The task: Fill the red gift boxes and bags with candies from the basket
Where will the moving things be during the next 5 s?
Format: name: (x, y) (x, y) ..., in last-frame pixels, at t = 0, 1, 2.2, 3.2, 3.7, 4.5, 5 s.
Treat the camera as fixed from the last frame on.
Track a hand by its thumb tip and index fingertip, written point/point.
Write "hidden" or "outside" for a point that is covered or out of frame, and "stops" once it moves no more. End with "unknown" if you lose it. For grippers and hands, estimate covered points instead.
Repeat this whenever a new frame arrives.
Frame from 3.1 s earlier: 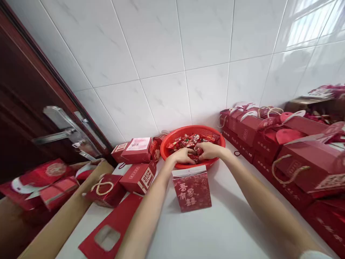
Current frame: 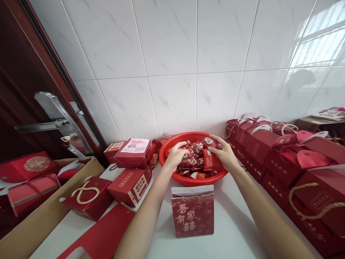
left hand: (190, 152)/(188, 143) (194, 161)/(199, 156) (185, 145)/(185, 143) (182, 143)/(182, 140) (184, 144)/(185, 141) (179, 142)/(178, 141) (183, 142)/(181, 142)
right hand: (207, 147)/(208, 136) (209, 168)/(203, 161) (195, 135)/(200, 140) (203, 142)/(205, 146) (200, 141)/(204, 140) (206, 143)/(204, 142) (199, 152)/(202, 148)

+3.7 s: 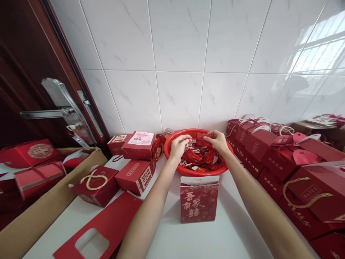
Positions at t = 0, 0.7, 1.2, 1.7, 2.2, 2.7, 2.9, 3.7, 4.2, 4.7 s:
left hand: (189, 139)/(190, 136) (184, 137)/(183, 135) (188, 137)/(186, 137) (187, 136)/(185, 136) (186, 137)/(184, 137) (187, 138)/(183, 141) (188, 137)/(184, 140) (187, 138)/(183, 141) (187, 138)/(184, 140) (185, 136)/(185, 136)
right hand: (204, 137)/(207, 136) (209, 140)/(206, 138) (201, 148)/(204, 144) (201, 137)/(201, 134) (205, 150)/(204, 149) (206, 155)/(204, 152) (207, 152)/(205, 148) (205, 154)/(204, 153) (200, 143)/(203, 144) (200, 135)/(204, 140)

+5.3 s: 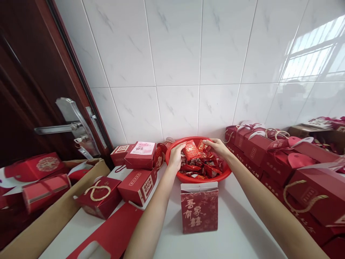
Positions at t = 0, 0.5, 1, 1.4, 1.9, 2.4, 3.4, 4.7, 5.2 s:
left hand: (186, 144)/(186, 144) (186, 144)/(187, 142) (186, 144)/(188, 142) (186, 144)/(189, 142) (187, 145)/(189, 143) (194, 145)/(194, 140) (196, 145)/(194, 140) (193, 144)/(190, 139) (189, 142)/(187, 137)
right hand: (202, 141)/(203, 145) (202, 145)/(206, 149) (217, 161)/(212, 159) (207, 159)/(206, 156) (204, 151)/(204, 143) (203, 151)/(203, 147) (212, 144)/(212, 139) (209, 158)/(209, 159) (198, 172)/(197, 169)

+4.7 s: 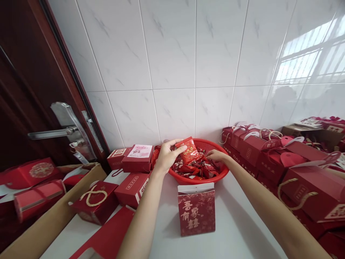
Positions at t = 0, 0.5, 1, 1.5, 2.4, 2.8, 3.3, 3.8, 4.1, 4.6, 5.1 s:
orange-red snack packet: (187, 150) (184, 149) (186, 152) (197, 160) (209, 155) (209, 155) (209, 156) (203, 158) (197, 168) (195, 172) (198, 166)
small red and white wrapped candies: hidden hidden hidden (180, 154) (187, 169) (190, 176) (192, 185) (195, 184) (193, 185) (190, 184) (194, 186)
red candy packet: hidden hidden (202, 151) (201, 166) (212, 161) (212, 161) (212, 162) (206, 164) (200, 173) (199, 178) (201, 171)
left hand: (189, 146)/(186, 141) (186, 144)/(184, 139) (188, 147)/(185, 140) (191, 153)/(196, 143) (202, 187)/(207, 185) (194, 182)/(199, 187) (194, 195)/(198, 189) (194, 200)/(189, 192) (194, 201)/(183, 195) (190, 198)/(180, 193) (191, 198)/(178, 189)
right hand: (206, 159)/(207, 160) (196, 174)/(194, 171) (203, 148)/(204, 151) (201, 166)/(201, 168) (211, 160)/(210, 161) (211, 161)/(211, 164) (210, 161)/(210, 164) (204, 164)/(207, 168) (200, 172)/(200, 175) (195, 180)/(197, 180) (202, 174)/(202, 174)

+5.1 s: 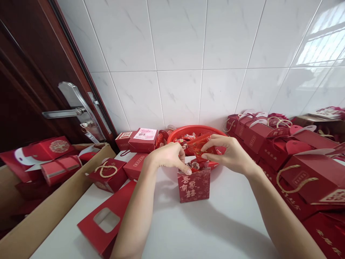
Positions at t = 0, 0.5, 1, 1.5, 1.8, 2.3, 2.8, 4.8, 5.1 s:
red floral gift bag with gold characters: (194, 183) (193, 183) (193, 182) (198, 177) (201, 179) (201, 179) (201, 183) hidden hidden
plain red gift bag with window: (109, 217) (109, 217) (109, 217) (109, 217) (109, 217) (109, 217) (109, 217) (119, 218) (135, 221)
orange-red snack packet: (199, 147) (194, 155) hidden hidden hidden hidden hidden hidden hidden
red candy packet: (202, 153) (197, 159) hidden hidden hidden hidden hidden hidden hidden
left hand: (192, 175)/(180, 168) (190, 175)/(184, 163) (190, 174)/(187, 162) (189, 161)/(192, 155) (190, 161)/(190, 159) (191, 163)/(191, 161) (191, 169)/(189, 169) (129, 210)/(127, 187) (149, 222)/(147, 190)
right hand: (203, 155)/(203, 155) (203, 157)/(197, 161) (200, 164)/(197, 170) (208, 164)/(199, 155) (209, 157)/(212, 166) (209, 161)/(214, 166) (209, 167)/(211, 174) (274, 201)/(265, 185) (192, 213)/(191, 210)

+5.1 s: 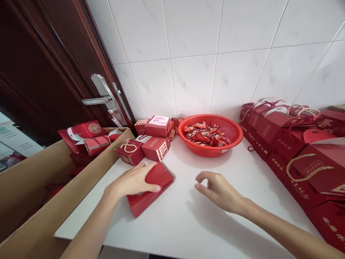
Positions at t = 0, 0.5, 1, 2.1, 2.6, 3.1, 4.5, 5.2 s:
plain red gift bag with window: (150, 187) (181, 174) (196, 175) (205, 169) stops
left hand: (160, 187)/(159, 165) (186, 184)/(176, 147) (191, 154)/(182, 132) (196, 126)/(200, 134) (208, 147)/(213, 144) unknown
right hand: (196, 185)/(196, 184) (195, 157)/(198, 161) (209, 148)/(208, 156) (215, 148)/(210, 138) (218, 123)/(220, 124) (219, 120)/(219, 120) (213, 123)/(212, 125) (215, 122)/(216, 125)

